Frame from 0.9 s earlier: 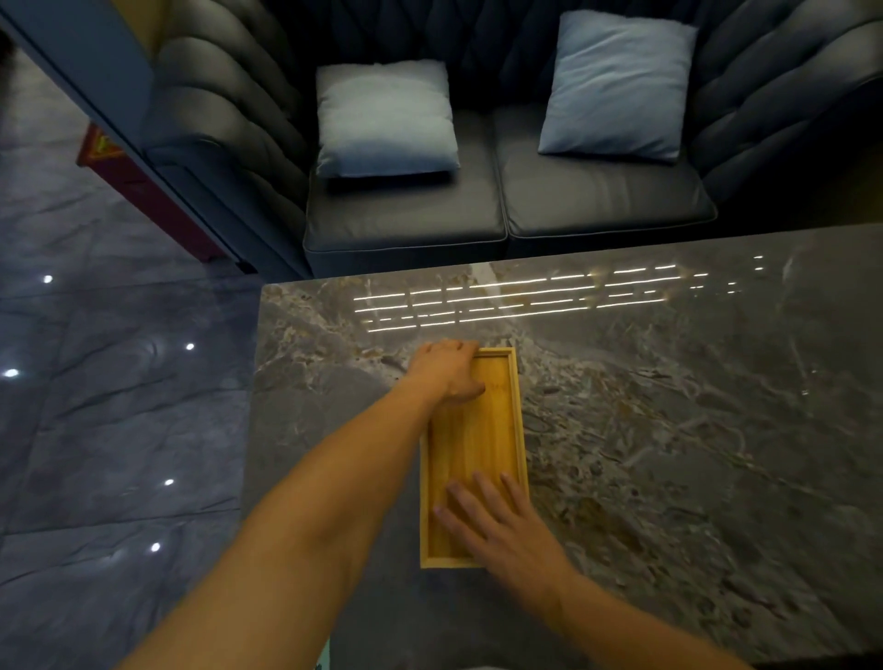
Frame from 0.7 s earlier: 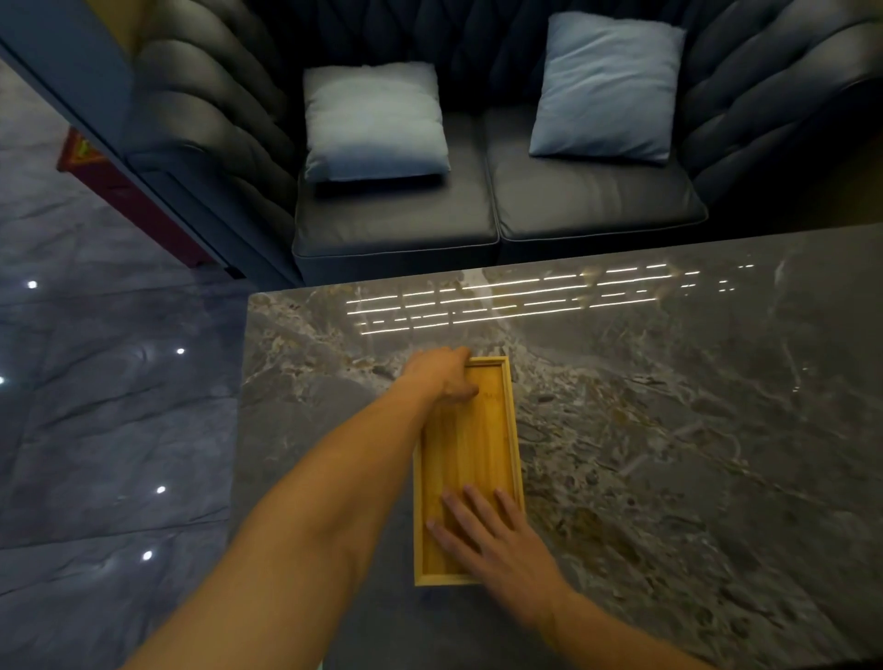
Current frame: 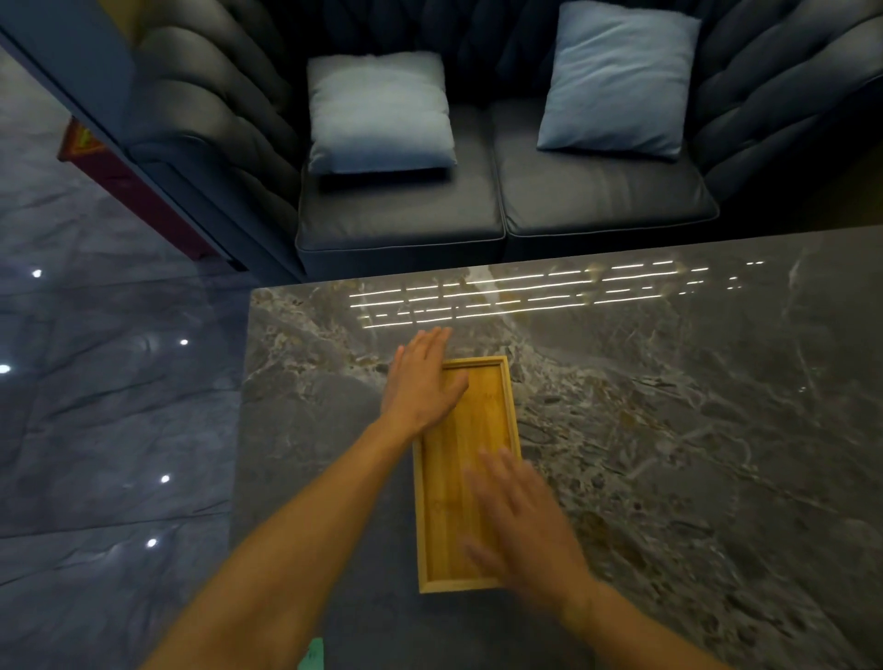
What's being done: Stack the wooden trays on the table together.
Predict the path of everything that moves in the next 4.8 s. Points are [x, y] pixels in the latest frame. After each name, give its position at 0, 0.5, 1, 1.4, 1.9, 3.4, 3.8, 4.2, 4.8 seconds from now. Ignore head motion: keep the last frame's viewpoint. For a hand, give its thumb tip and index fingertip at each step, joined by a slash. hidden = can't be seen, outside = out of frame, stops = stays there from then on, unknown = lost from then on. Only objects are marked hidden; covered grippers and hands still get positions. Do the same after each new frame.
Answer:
stack of long rectangular wooden trays: [466, 466] [471, 466] [470, 467] [470, 467] [470, 471] [639, 546] [809, 605] outside outside
left hand: [457, 375]/[437, 333] [429, 404]/[415, 379] [437, 416]/[425, 376] [435, 510]/[423, 469] [455, 602]/[438, 530] [606, 615]/[589, 529] [763, 646]/[749, 560] outside/[860, 562] outside
right hand: [469, 520]/[479, 451] [487, 398]/[490, 374] [482, 404]/[497, 369] [503, 529]/[503, 482] [508, 615]/[514, 531] [649, 662]/[706, 605] outside outside outside

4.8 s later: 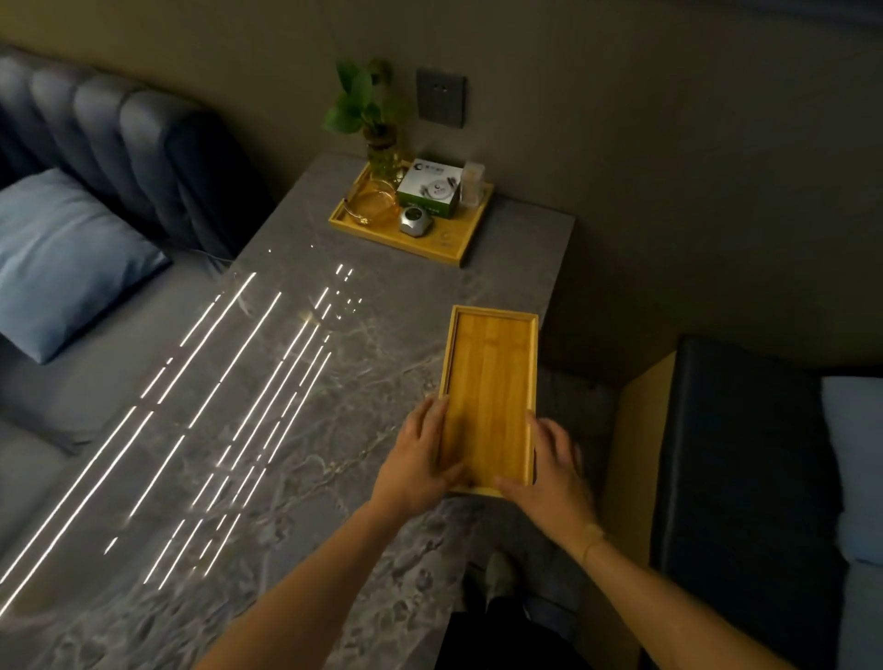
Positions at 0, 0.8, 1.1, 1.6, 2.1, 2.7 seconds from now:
stack of long rectangular wooden trays: [488, 395] [490, 371] [503, 334] [511, 278] [516, 238] [517, 229]
left hand: [467, 478]/[452, 404] [453, 452]/[479, 413] [461, 420]/[486, 384] [466, 346]/[497, 306] [465, 300]/[500, 263] [469, 298]/[496, 254]
right hand: [493, 490]/[520, 420] [527, 485]/[508, 443] [535, 448]/[519, 408] [536, 381]/[521, 340] [528, 331]/[518, 289] [506, 308]/[506, 264]

